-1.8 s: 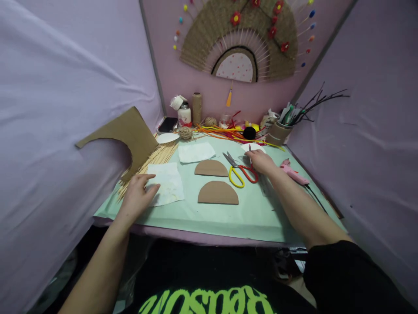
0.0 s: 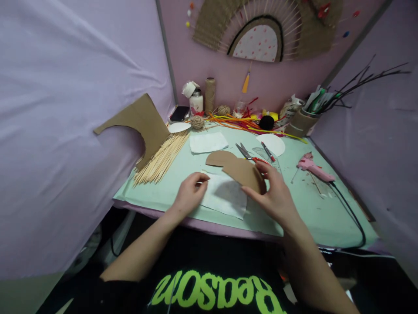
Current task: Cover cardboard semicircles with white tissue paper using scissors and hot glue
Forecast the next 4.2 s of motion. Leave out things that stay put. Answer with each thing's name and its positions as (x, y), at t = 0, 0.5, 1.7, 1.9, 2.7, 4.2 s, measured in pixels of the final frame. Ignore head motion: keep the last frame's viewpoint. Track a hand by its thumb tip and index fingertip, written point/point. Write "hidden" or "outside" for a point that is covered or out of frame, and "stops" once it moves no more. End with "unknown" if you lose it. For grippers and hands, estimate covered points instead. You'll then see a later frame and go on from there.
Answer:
brown cardboard semicircle: (244, 174) (217, 189) (228, 182) (229, 181) (215, 180) (205, 172)
white tissue sheet: (223, 194) (210, 202) (229, 195) stops
pink hot glue gun: (313, 167) (313, 167) (316, 158) (338, 150) (277, 184) (271, 174)
left hand: (207, 183)/(211, 181) (203, 180)/(206, 172) (224, 188)/(229, 174) (223, 183)/(228, 172) (282, 219)/(275, 165) (203, 181)/(205, 156)
right hand: (242, 186)/(253, 163) (221, 201)/(225, 176) (315, 160)/(316, 160) (335, 150)/(324, 152) (280, 178)/(268, 195) (259, 183)/(250, 184)

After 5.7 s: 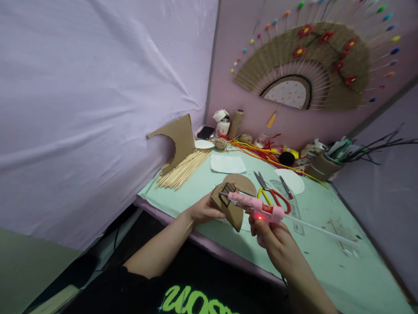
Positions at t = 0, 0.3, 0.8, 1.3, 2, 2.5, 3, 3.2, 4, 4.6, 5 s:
brown cardboard semicircle: (227, 202) (228, 204) (228, 204) (229, 204) (227, 200) (226, 198) (225, 198) (225, 197) (224, 194) (228, 199) (228, 200)
pink hot glue gun: (260, 208) (262, 207) (267, 203) (269, 203) (273, 206) (275, 211) (275, 216) (276, 217) (275, 227) (276, 220) (265, 218)
left hand: (226, 219)/(234, 183) (226, 219)/(234, 185) (226, 218)/(234, 185) (226, 219)/(235, 185) (225, 215)/(233, 185) (222, 212)/(232, 183) (223, 210)/(232, 182) (223, 210)/(230, 180) (224, 207)/(226, 177) (228, 217)/(231, 183) (229, 220)/(233, 184)
right hand: (252, 215)/(252, 232) (255, 213)/(254, 229) (259, 209)/(251, 215) (262, 208)/(255, 218) (268, 210)/(265, 227) (269, 216)/(269, 233) (270, 221)/(262, 231) (271, 222)/(265, 236) (271, 232)/(272, 250) (268, 225)/(257, 232) (259, 224)/(255, 238)

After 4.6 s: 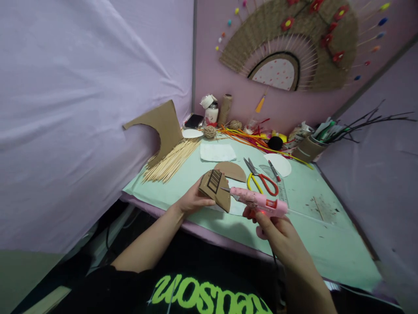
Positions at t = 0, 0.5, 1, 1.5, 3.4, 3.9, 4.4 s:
brown cardboard semicircle: (216, 188) (216, 189) (215, 188) (215, 187) (233, 194) stops
pink hot glue gun: (262, 203) (252, 203) (259, 208) (266, 211) (322, 205) (323, 205) (311, 201)
left hand: (215, 205)/(219, 171) (217, 208)/(220, 172) (215, 205)/(218, 170) (215, 203)/(219, 171) (232, 204)/(235, 178) stops
right hand: (254, 209)/(245, 216) (246, 209)/(243, 223) (255, 215)/(255, 229) (261, 216)/(259, 228) (312, 206)/(307, 192) (314, 206)/(308, 192) (311, 205)/(318, 204)

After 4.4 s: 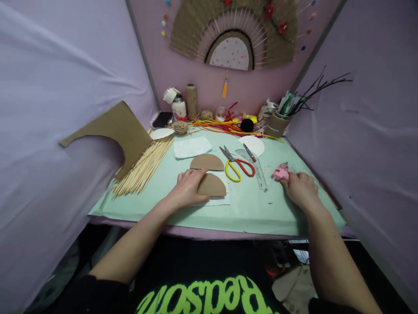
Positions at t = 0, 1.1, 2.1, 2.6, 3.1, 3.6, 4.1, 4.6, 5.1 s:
brown cardboard semicircle: (210, 186) (203, 187) stops
white tissue sheet: (217, 200) (217, 200) (217, 200) (217, 200) (217, 200) (217, 200) (217, 200) (217, 200) (199, 206)
left hand: (208, 197)/(208, 171) (188, 197)/(189, 172) (188, 198)/(190, 176) (188, 198)/(190, 177) (188, 199)/(190, 179) (187, 199)/(188, 179) (200, 196)/(206, 188) (200, 196)/(207, 190) (196, 190)/(204, 185)
right hand: (283, 179)/(289, 176) (218, 195)/(216, 177) (217, 195)/(214, 178) (217, 196)/(214, 178) (216, 197)/(214, 178) (218, 195)/(217, 176) (219, 198)/(209, 190) (214, 198)/(207, 192) (212, 193)/(207, 191)

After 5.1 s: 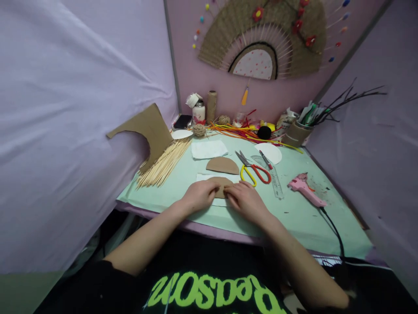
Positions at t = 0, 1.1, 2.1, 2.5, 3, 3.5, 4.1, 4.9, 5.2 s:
brown cardboard semicircle: (220, 187) (221, 181) (218, 167) (217, 166) (217, 172) (216, 179) (215, 171) stops
white tissue sheet: (219, 201) (211, 172) (218, 183) (217, 181) (218, 188) (217, 194) (216, 186) stops
left hand: (213, 188)/(220, 185) (216, 179)/(220, 176) (209, 167)/(209, 163) (214, 175)/(212, 164) (213, 180)/(214, 170) (213, 177)/(214, 167) (212, 177)/(212, 167) (210, 175)/(208, 166) (209, 175)/(207, 166)
right hand: (229, 193)/(223, 191) (224, 183)/(225, 178) (229, 171)/(226, 165) (225, 172)/(225, 168) (229, 169)/(229, 166) (225, 172)/(225, 168) (226, 174)/(226, 170) stops

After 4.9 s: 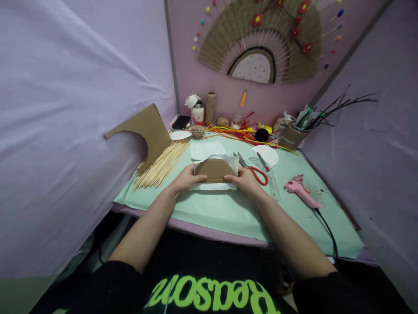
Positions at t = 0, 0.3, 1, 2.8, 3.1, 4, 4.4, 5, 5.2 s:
brown cardboard semicircle: (214, 171) (213, 170) (169, 155) (172, 161) stops
brown cardboard semicircle: hidden hidden (221, 167) (279, 141) (274, 142) (222, 189) (221, 190) (221, 191) (226, 191)
white tissue sheet: (214, 186) (214, 185) (173, 166) hidden (169, 172) stops
white tissue sheet: (207, 149) (207, 149) (207, 149) (245, 150) (239, 162) (216, 204) stops
left hand: (209, 177)/(207, 168) (209, 176)/(206, 167) (165, 158)/(153, 143) (226, 170)/(225, 168) unknown
right hand: (224, 177)/(225, 174) (226, 176)/(226, 174) (230, 171)/(231, 162) (288, 147)/(266, 146) (280, 149)/(266, 150) (228, 199)/(229, 185) (229, 201)/(229, 185) (232, 198)/(234, 182) (282, 187)/(285, 177)

